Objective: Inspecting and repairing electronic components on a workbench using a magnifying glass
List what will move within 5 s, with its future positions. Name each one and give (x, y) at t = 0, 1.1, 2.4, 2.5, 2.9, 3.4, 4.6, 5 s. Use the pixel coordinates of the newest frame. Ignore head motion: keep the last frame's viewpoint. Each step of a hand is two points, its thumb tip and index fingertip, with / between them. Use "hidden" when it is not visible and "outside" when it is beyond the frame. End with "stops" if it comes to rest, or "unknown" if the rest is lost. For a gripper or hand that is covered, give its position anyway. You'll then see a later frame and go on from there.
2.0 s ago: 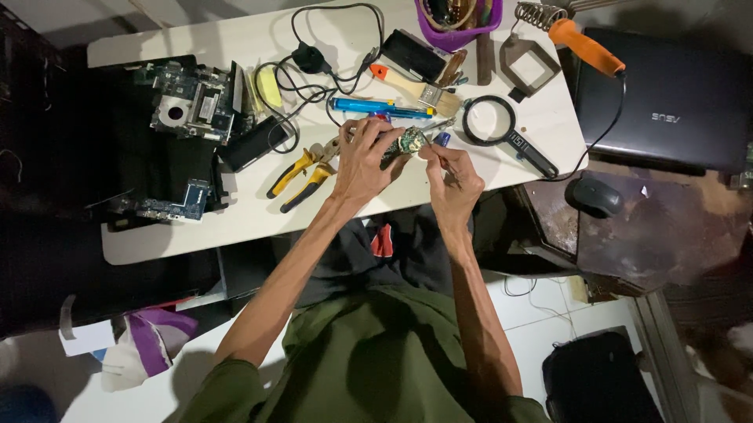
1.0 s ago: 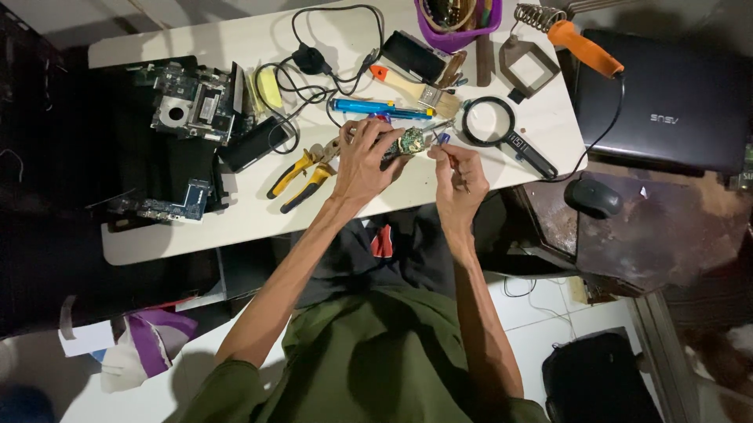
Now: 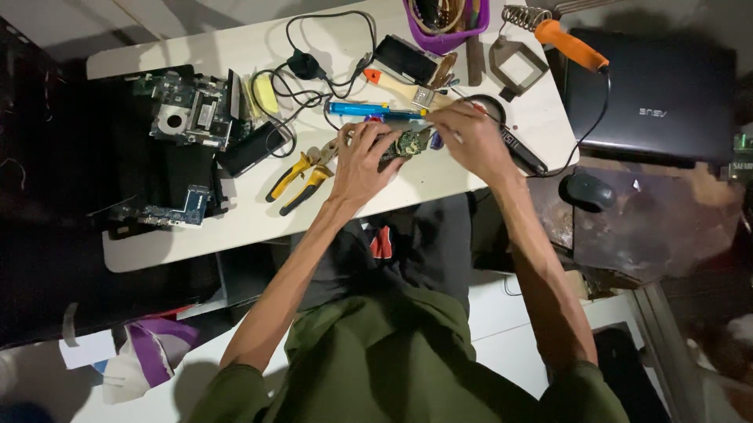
black magnifying glass: (499, 128) (499, 128) (502, 120) (502, 119) (492, 122) (439, 167) stops
small red-handled screwdriver: (452, 133) (469, 107) (449, 111) stops
left hand: (405, 156)/(401, 134) (402, 149)/(394, 125) (404, 152)/(395, 128) (404, 150)/(395, 128) (402, 152)/(392, 132) (388, 149)/(396, 129) stops
right hand: (434, 128)/(426, 119) (420, 135)/(408, 118) (511, 135)/(516, 111) (517, 132)/(515, 117) (495, 138)/(507, 117) (445, 178)/(454, 157) stops

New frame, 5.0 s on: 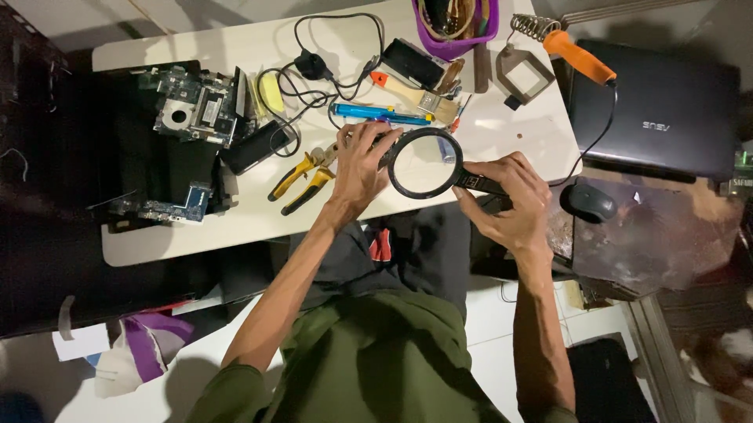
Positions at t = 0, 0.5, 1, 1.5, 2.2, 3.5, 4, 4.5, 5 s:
small circuit board with yellow transformer: hidden (398, 145) (398, 144) (396, 141) (379, 129) (357, 136) (363, 149) (362, 141) (362, 139)
black magnifying glass: (449, 172) (514, 127) (508, 130) stops
left hand: (392, 151)/(401, 132) (409, 156)/(401, 132) (409, 157)/(401, 131) (409, 155)/(398, 128) (384, 134)/(380, 112) (351, 148)/(358, 116) (364, 165)/(364, 131) (357, 152)/(367, 123) (361, 151)/(372, 126)
right hand: (455, 183)/(462, 164) (518, 143)/(531, 134) (480, 137)/(489, 124) (424, 144)/(416, 131) (395, 127)/(396, 113) (375, 120)/(369, 125) (384, 134)/(380, 133) (383, 148)/(383, 129) (374, 151)/(380, 122)

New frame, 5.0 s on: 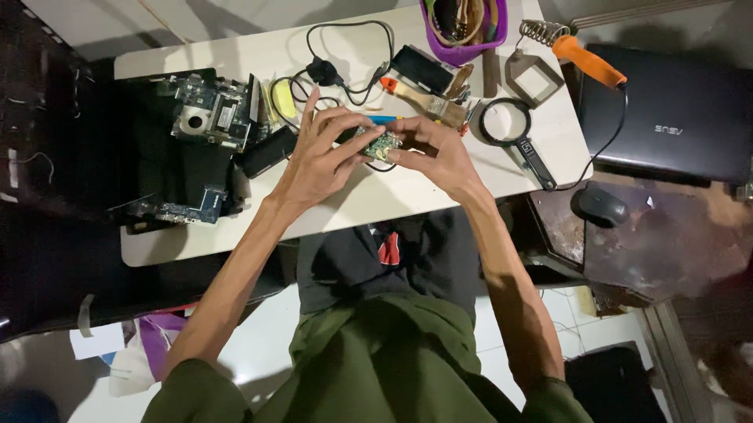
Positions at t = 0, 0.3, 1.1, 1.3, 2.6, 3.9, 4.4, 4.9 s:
small circuit board with yellow transformer: (373, 142) (373, 131) (362, 132) (359, 134) (338, 142) (351, 140) (353, 149) (345, 151)
left hand: (372, 155)/(383, 130) (371, 140)/(381, 114) (370, 143)/(365, 145) (367, 149)/(358, 144) (346, 158)/(340, 148) (362, 155)/(347, 153) (360, 170)/(354, 155) (363, 168)/(352, 141)
right hand: (385, 155)/(391, 126) (385, 149)/(393, 122) (378, 166)/(387, 140) (382, 167)/(391, 143) (377, 174)/(380, 159) (387, 167)/(381, 164) (389, 180)/(387, 179) (385, 167)/(385, 168)

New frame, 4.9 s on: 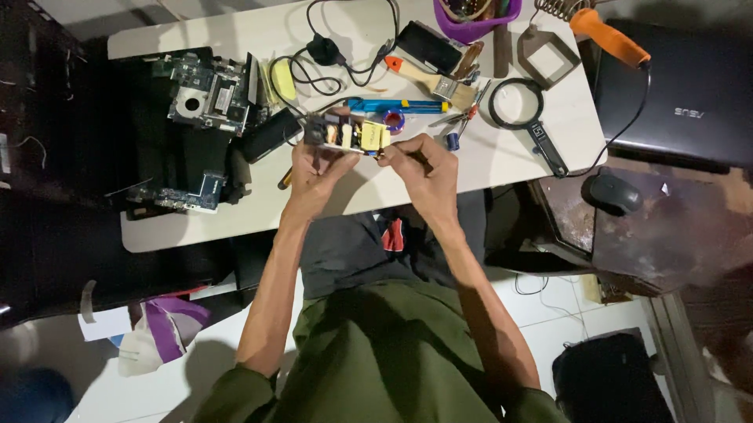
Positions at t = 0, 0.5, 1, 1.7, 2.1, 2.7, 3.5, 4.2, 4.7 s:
small circuit board with yellow transformer: (347, 134) (344, 147) (343, 148) (350, 168) (346, 166) (341, 164) (342, 167) (349, 167) (341, 165)
left hand: (366, 152)/(355, 123) (358, 160)/(346, 127) (353, 158)/(341, 123) (357, 143)/(361, 145) (342, 140)/(345, 141) (341, 125)/(364, 151) (348, 132)/(365, 153) (364, 136)/(375, 154) (356, 133)/(364, 151)
right hand: (389, 151)/(389, 152) (375, 148)/(374, 148) (376, 140)/(377, 147) (382, 152)/(380, 137) (373, 140)/(373, 131) (378, 140)/(378, 133) (379, 151)/(379, 141) (387, 153)/(389, 148) (382, 155)/(385, 148)

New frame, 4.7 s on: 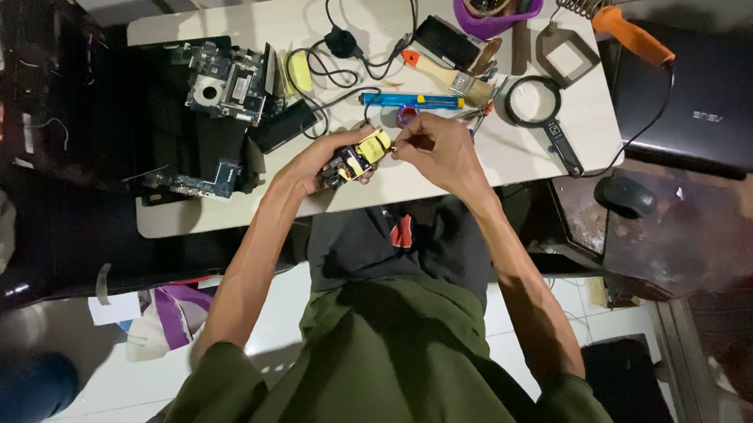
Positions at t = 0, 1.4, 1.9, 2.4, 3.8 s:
left hand: (372, 127)/(379, 145) (368, 125)/(379, 137) (383, 145)/(396, 132) (372, 136)/(389, 131) (364, 125)/(375, 145)
right hand: (397, 149)/(400, 143) (396, 139)/(397, 143) (393, 139)/(396, 147) (399, 148)/(393, 145) (391, 147)/(393, 124)

